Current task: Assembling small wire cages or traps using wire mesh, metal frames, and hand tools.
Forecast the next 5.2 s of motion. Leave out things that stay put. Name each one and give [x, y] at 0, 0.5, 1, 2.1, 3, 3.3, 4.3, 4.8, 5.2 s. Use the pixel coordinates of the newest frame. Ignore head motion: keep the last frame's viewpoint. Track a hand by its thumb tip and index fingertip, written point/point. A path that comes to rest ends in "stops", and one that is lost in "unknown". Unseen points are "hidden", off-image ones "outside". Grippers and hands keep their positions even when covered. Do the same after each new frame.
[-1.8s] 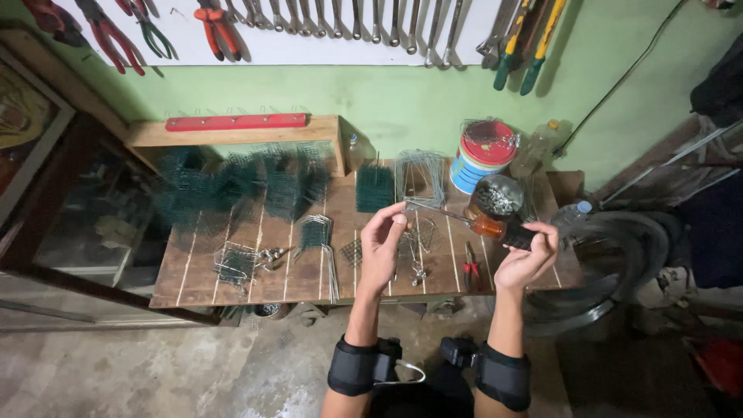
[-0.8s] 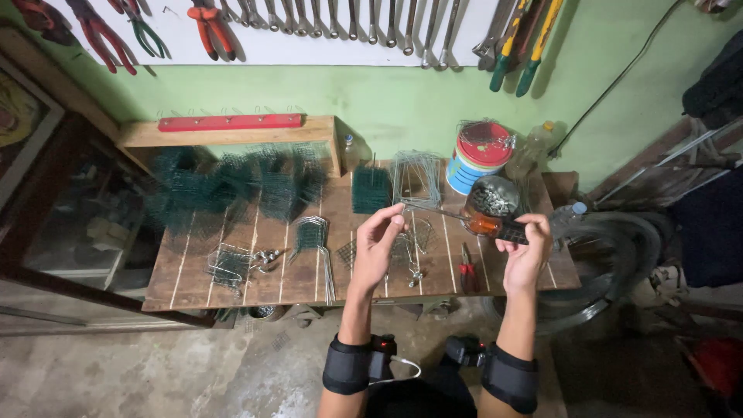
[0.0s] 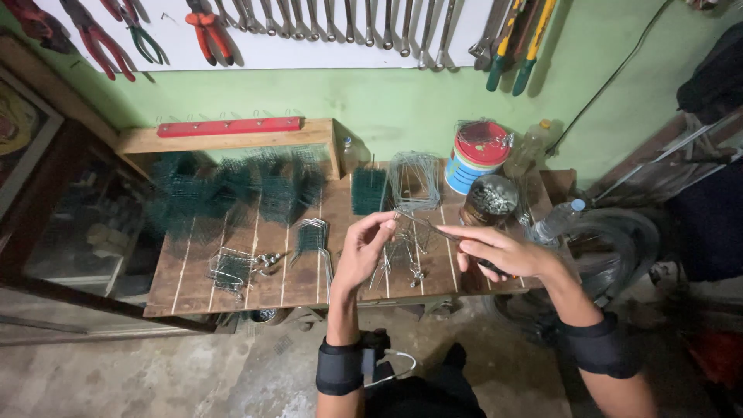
screwdriver with orange and black handle: [460, 240] [458, 241] [459, 238] [460, 240] [462, 247] [459, 246] [446, 233] [443, 236] [453, 239]
left hand: [392, 225]/[399, 217] [392, 226]/[400, 218] [394, 225]/[401, 219] [401, 221]/[406, 213] [405, 222]/[411, 213] [403, 222]/[411, 212] [393, 214]/[400, 201] [390, 209]/[397, 198] [394, 214]/[407, 210]
right hand: [464, 244]/[440, 225] [458, 250]/[434, 223] [460, 248]/[432, 221] [460, 247]/[437, 222] [457, 262]/[439, 227] [453, 258]/[436, 230] [458, 235]/[423, 215] [449, 241]/[416, 218] [453, 251]/[431, 214]

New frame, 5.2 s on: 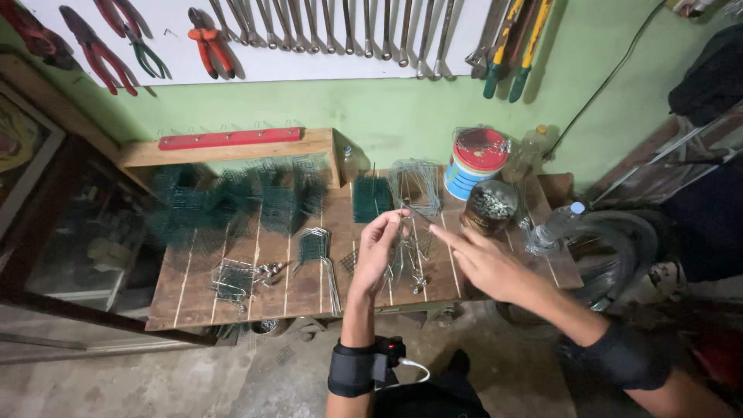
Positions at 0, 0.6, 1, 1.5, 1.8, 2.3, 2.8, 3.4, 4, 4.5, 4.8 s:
screwdriver with orange and black handle: [456, 243] [473, 244] [474, 238] [472, 243] [479, 248] [488, 248] [484, 228] [466, 215] [464, 236] [451, 263] [448, 268]
wire frame with mesh panel and long rod: [397, 240] [398, 249] [398, 253] [398, 250] [400, 255] [406, 266] [404, 255] [397, 244] [393, 249] [403, 256] [405, 254]
left hand: [397, 219]/[410, 215] [404, 235]/[412, 229] [406, 235]/[413, 228] [403, 234]/[410, 229] [412, 245]/[421, 242] [421, 255]/[429, 248] [423, 249]/[427, 244] [415, 232]/[418, 226] [410, 228]/[411, 221] [420, 231]/[418, 232] [419, 228]/[416, 232]
right hand: [456, 255]/[434, 219] [475, 256]/[448, 230] [474, 247]/[447, 223] [470, 249]/[448, 227] [485, 258]/[456, 240] [491, 277]/[490, 272] [494, 232]/[487, 222] [468, 208]/[466, 191] [448, 241]/[442, 238] [431, 264]/[438, 255] [434, 263]/[441, 253]

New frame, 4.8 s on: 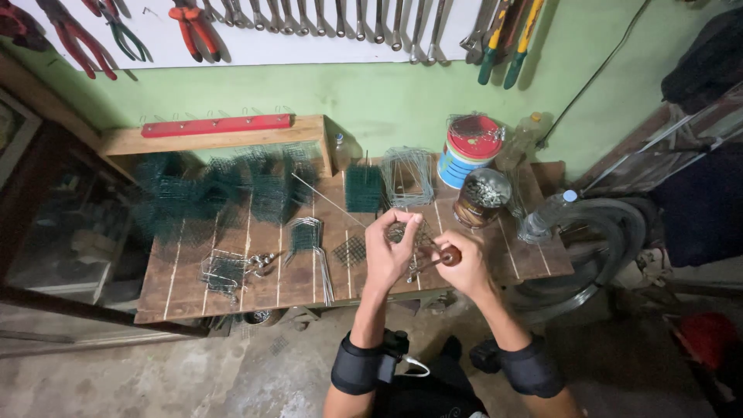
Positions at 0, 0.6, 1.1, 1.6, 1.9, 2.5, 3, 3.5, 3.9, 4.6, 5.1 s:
screwdriver with orange and black handle: [447, 257] [470, 240] [485, 234] [477, 231] [492, 213] [499, 213] [502, 217] [504, 221] [504, 222] [500, 232] [500, 233]
wire frame with mesh panel and long rod: [404, 244] [412, 231] [426, 227] [427, 220] [434, 226] [454, 236] [457, 237] [457, 243] [459, 245] [452, 253] [452, 254]
left hand: [418, 217]/[415, 221] [387, 208]/[370, 219] [422, 217]/[408, 211] [413, 202]/[399, 183] [424, 210]/[407, 189] [440, 226]/[422, 198] [444, 227]/[427, 199] [447, 231]/[429, 203] [450, 234]/[422, 204] [442, 241]/[428, 225] [437, 238]/[427, 229]
right hand: [433, 252]/[439, 242] [441, 240]/[446, 240] [470, 231]/[462, 227] [474, 249]/[479, 222] [505, 229]/[508, 207] [518, 227]/[519, 208] [520, 229]/[523, 211] [522, 234]/[524, 216] [521, 236]/[522, 218] [512, 244]/[512, 226] [513, 246]/[510, 228]

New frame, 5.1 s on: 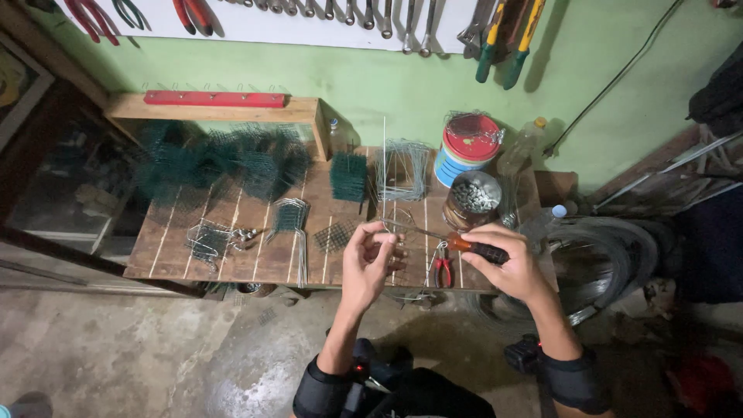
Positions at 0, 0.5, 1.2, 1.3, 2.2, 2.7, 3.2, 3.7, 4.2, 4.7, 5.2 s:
screwdriver with orange and black handle: [455, 240] [453, 240] [446, 253] [443, 257] [436, 271] [435, 266] [437, 271] [439, 269] [440, 269] [436, 272] [431, 273]
wire frame with mesh panel and long rod: [405, 255] [404, 255] [394, 258] [393, 261] [387, 269] [385, 269] [383, 270] stops
left hand: [391, 237]/[386, 227] [388, 238]/[383, 226] [375, 234]/[381, 238] [374, 235]/[379, 237] [384, 256]/[379, 240] [371, 251]/[371, 235] [373, 248]/[374, 234] [375, 247]/[377, 233] [377, 248]/[379, 233] stops
right hand: [467, 255]/[466, 236] [465, 255]/[463, 234] [458, 268]/[452, 242] [456, 271]/[444, 243] [446, 282]/[424, 261] [445, 275]/[425, 253] [447, 283]/[425, 257] [448, 280]/[427, 256] [446, 281]/[426, 256] [437, 290]/[421, 257] [428, 296]/[417, 262]

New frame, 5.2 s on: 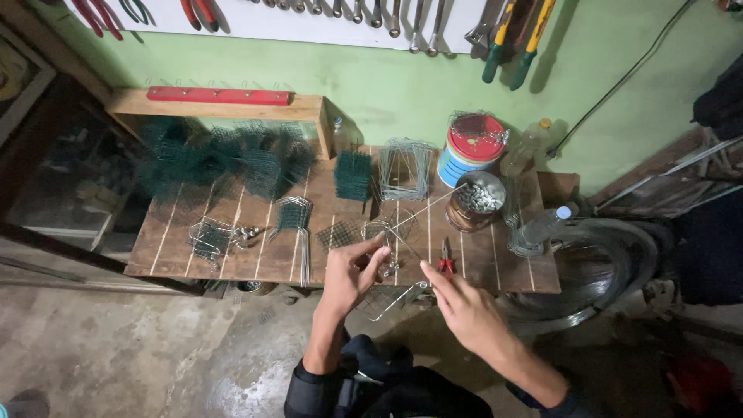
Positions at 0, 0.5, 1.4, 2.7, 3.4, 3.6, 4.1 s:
screwdriver with orange and black handle: [437, 275] [451, 273] [470, 224] [436, 223] [438, 223] [435, 226] [444, 270]
wire frame with mesh panel and long rod: [388, 276] [374, 261] [397, 278] [396, 274] [399, 274] [378, 269] [365, 264]
left hand: [387, 251]/[386, 235] [371, 231]/[379, 225] [407, 249]/[415, 249] [409, 250]/[412, 249] [413, 248]/[411, 234] [404, 240]/[404, 229] [390, 232]/[383, 213]
right hand: [433, 298]/[423, 264] [445, 279]/[451, 264] [439, 236]/[450, 225] [419, 238]/[418, 227] [415, 236]/[421, 225] [418, 239]/[421, 221] [443, 286]/[439, 262]

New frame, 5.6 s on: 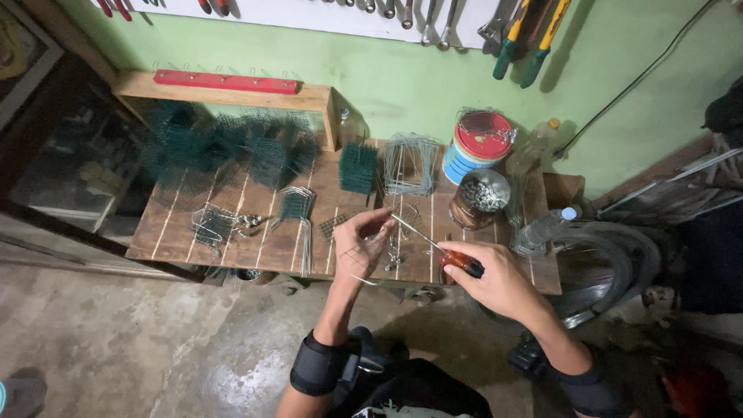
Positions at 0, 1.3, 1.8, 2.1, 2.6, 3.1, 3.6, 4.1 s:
screwdriver with orange and black handle: [447, 254] [433, 269] [433, 273] [433, 275] [428, 279] stops
wire frame with mesh panel and long rod: [368, 252] [370, 264] [368, 263] [370, 264] [367, 260] [364, 254] [370, 266] [377, 270]
left hand: [392, 223]/[388, 211] [385, 240]/[383, 235] [391, 225]/[387, 230] [399, 232]/[391, 232] [389, 218]/[382, 229] [388, 219]/[381, 222] [389, 221]/[389, 218] [389, 221]/[391, 214]
right hand: [450, 270]/[441, 243] [442, 266]/[420, 250] stops

